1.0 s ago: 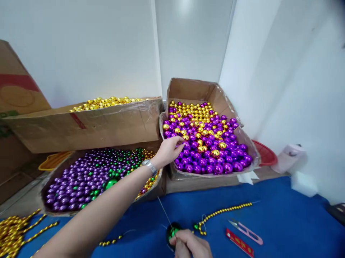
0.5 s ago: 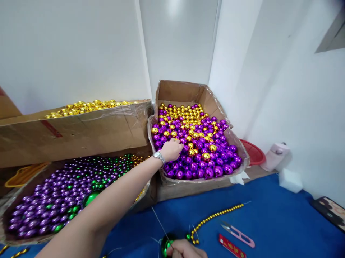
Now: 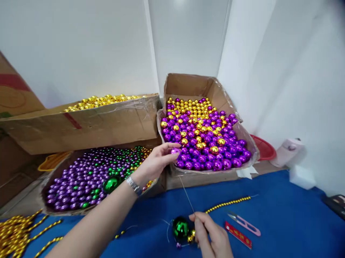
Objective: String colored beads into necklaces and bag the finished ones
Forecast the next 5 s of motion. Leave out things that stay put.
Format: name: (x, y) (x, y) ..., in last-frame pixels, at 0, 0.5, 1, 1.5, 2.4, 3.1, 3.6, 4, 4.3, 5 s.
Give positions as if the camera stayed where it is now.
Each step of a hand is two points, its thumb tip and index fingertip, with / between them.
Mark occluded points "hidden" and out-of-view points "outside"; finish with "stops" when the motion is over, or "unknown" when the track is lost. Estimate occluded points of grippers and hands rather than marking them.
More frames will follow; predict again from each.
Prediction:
long beading needle: (187, 194) (170, 203) (171, 213) (167, 217) (160, 217) (166, 210) (165, 211) (165, 209) (164, 203) (167, 207)
large purple bead: (175, 152) (149, 185) (151, 200) (147, 208) (157, 226) (174, 220) (172, 220) (173, 219) (171, 214) (173, 215)
small green bead: hidden hidden hidden hidden hidden hidden hidden hidden (143, 186) (151, 194)
left hand: (179, 154)/(182, 147) (154, 189)/(155, 176) (152, 201)/(154, 186) (151, 214)/(148, 193) (148, 224)/(152, 198) (127, 176)/(131, 177) (143, 176)/(147, 176) (147, 177)/(147, 175) (141, 184)/(147, 182) (152, 197)/(157, 189)
right hand: (198, 221)/(190, 221) (189, 229)/(181, 225) (185, 233)/(179, 227) (183, 236)/(176, 231) (181, 239)/(174, 235) (184, 234)/(179, 233) (183, 234)/(176, 233) (183, 232)/(177, 230) (182, 229)/(176, 226) (184, 229)/(178, 228)

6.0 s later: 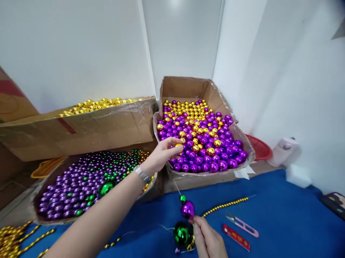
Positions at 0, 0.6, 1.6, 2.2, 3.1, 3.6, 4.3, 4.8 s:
long beading needle: (183, 199) (163, 212) (165, 219) (164, 221) (168, 221) (172, 218) (162, 218) (161, 221)
large purple bead: (188, 209) (172, 223) (173, 227) (172, 230) (175, 233) (179, 231) (172, 230) (172, 232)
small green bead: (183, 199) (166, 211) (168, 217) (167, 219) (172, 222) (176, 220) (166, 218) (166, 220)
large gold bead: (179, 148) (142, 191) (146, 211) (144, 215) (163, 213) (166, 209) (155, 210) (154, 213)
left hand: (182, 148)/(184, 144) (138, 189)/(143, 180) (149, 217)/(146, 199) (148, 223)/(144, 203) (131, 196)/(141, 188) (139, 186)/(137, 186) (134, 191)/(138, 188) (134, 197)/(137, 194)
right hand: (198, 225)/(190, 222) (185, 242)/(177, 233) (182, 244)/(177, 236) (181, 243)/(176, 237) (181, 236)/(179, 219) (186, 238)/(183, 218) (181, 237)/(179, 218) (181, 240)/(178, 221)

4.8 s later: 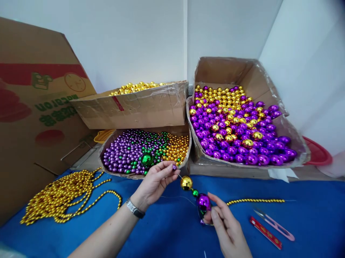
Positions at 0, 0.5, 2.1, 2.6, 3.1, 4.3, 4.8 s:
long beading needle: (194, 191) (194, 192) hidden hidden hidden (199, 186) (186, 193)
partly strung gold necklace with large green bead: (203, 211) (203, 211) (211, 200) (189, 188) (186, 191) stops
large purple bead: (203, 203) (203, 203) (209, 192) (185, 193) (170, 194) stops
small green bead: (195, 193) (195, 194) hidden hidden (163, 198) stops
large gold bead: (187, 183) (186, 185) (208, 184) (181, 197) (163, 205) stops
small light purple bead: (174, 167) (176, 171) hidden hidden (173, 206) stops
large shiny green bead: (147, 160) (147, 160) (147, 160) (147, 160) (147, 162) (160, 161) (160, 161)
left hand: (173, 166)/(175, 164) (175, 168)/(175, 167) (224, 166)/(228, 165) (184, 207)/(188, 210) (154, 161)/(154, 155) unknown

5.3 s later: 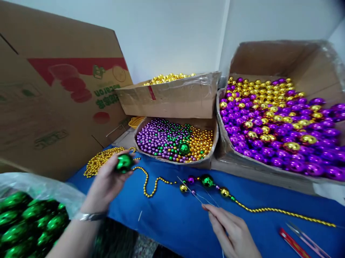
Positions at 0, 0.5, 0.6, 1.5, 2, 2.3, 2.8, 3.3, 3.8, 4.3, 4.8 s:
long beading needle: (190, 190) (195, 193) (196, 193) (201, 198) (202, 201) (202, 201) (197, 191) (208, 187) (216, 182) stops
extra-large shiny green bead: (124, 163) (179, 168) (179, 168) (190, 182) (190, 186) (189, 185) (195, 188) (212, 193) (219, 188) (217, 189) (217, 191)
left hand: (125, 156)/(134, 153) (177, 160)/(181, 159) (178, 160)/(181, 160) (196, 189)/(190, 168) (197, 198)/(189, 171) (196, 197)/(188, 171) (198, 195)/(192, 169) (202, 149)/(205, 149) (205, 146)/(207, 146) (203, 156)/(204, 158) (201, 156)/(205, 158)
right hand: (212, 219)/(203, 207) (219, 223)/(208, 210) (219, 222)/(208, 211) (216, 217)/(208, 208) (214, 217)/(207, 209) (215, 218)/(207, 210) (214, 215)/(207, 208) (223, 214)/(216, 206) (231, 210)/(223, 202) (230, 211)/(222, 202) (232, 214)/(223, 207)

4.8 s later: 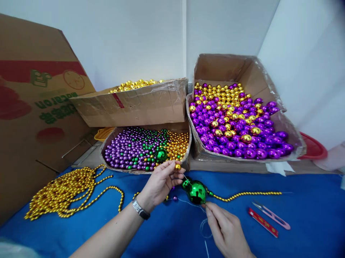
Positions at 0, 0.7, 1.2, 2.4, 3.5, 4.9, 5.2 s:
long beading needle: (193, 187) (194, 188) (196, 199) (220, 204) (190, 197) (193, 192) (193, 191)
extra-large shiny green bead: (197, 193) (197, 194) (191, 210) (210, 199) stops
small gold bead: (178, 166) (179, 170) (189, 203) hidden (218, 203) stops
large purple bead: hidden hidden hidden (187, 157) (177, 184) (198, 199) (198, 198)
left hand: (176, 162)/(180, 164) (177, 166)/(183, 167) (188, 191)/(189, 195) (189, 156)/(190, 149) (183, 191)/(180, 177) (182, 155)/(180, 154) (183, 155)/(182, 153)
right hand: (210, 213)/(202, 208) (211, 213)/(203, 206) (204, 217)/(200, 216) (214, 206)/(206, 208) (208, 214)/(198, 206) stops

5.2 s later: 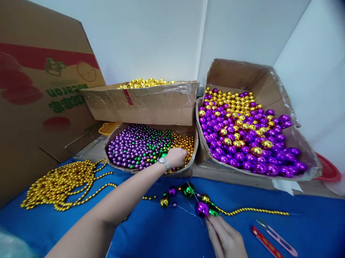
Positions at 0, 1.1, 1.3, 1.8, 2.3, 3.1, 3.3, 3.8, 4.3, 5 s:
long beading needle: (197, 200) (194, 199) (195, 202) (203, 193) (201, 194) (199, 196) (199, 197) (196, 200) (194, 205) (193, 208)
large purple bead: (202, 209) (201, 209) (199, 208) (209, 204) (208, 205) (206, 208) (207, 208) (201, 207) (199, 212) (198, 215)
small green bead: hidden (184, 178) (190, 192) (203, 194) (202, 195) (199, 197) (200, 198) (194, 197) (193, 202) (192, 206)
large gold bead: hidden hidden hidden hidden (228, 138) (182, 176) (181, 176) (186, 186) (185, 191) (183, 194)
left hand: (188, 159)/(187, 157) (185, 179)/(186, 175) (193, 193)/(192, 187) (221, 147)/(222, 146) (228, 145)/(232, 139) (185, 181)/(189, 168) (184, 183)/(188, 169) (189, 188)/(193, 178) (191, 199)/(187, 176) (189, 202)/(186, 180)
right hand: (211, 227)/(203, 218) (211, 228)/(203, 219) (210, 227)/(202, 218) (217, 219)/(209, 216) unknown

